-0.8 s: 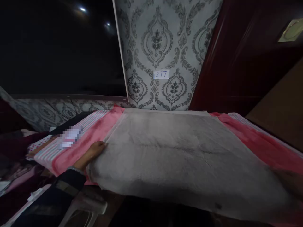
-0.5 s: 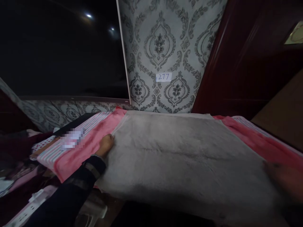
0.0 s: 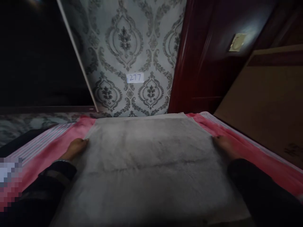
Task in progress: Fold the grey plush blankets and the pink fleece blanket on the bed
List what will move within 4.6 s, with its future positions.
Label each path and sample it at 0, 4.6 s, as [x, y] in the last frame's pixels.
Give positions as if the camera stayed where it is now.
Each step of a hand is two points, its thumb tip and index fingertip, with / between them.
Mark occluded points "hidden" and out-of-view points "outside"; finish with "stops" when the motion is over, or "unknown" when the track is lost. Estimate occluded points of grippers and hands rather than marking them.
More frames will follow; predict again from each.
grey plush blanket: [149, 163] [153, 168]
left hand: [88, 139]/[86, 146] [51, 218]/[57, 199]

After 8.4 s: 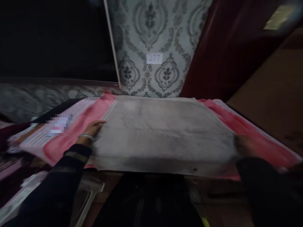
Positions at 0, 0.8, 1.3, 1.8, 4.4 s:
grey plush blanket: [163, 131] [151, 129] [155, 130] [158, 132] [157, 131]

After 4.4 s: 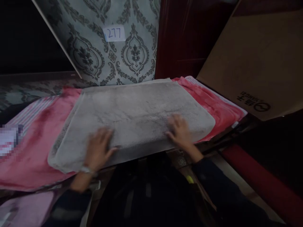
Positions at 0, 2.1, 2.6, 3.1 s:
right hand: [168, 130]/[169, 119] [199, 105]/[195, 103] [199, 105]/[195, 104] [201, 105]/[199, 107]

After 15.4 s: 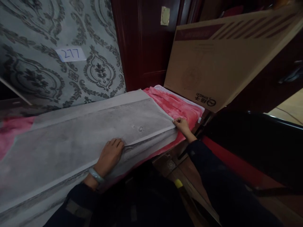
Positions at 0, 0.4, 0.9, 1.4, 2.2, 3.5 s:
left hand: [122, 146]/[123, 148] [123, 147]/[124, 148] [123, 148]/[126, 148] [123, 149]/[126, 147] [123, 148]/[128, 143] [123, 155]/[132, 143]
right hand: [172, 121]/[175, 123] [173, 122]/[175, 123] [173, 123]/[174, 123] [172, 124]/[174, 123] [173, 121]/[173, 121] [150, 99]/[151, 101]

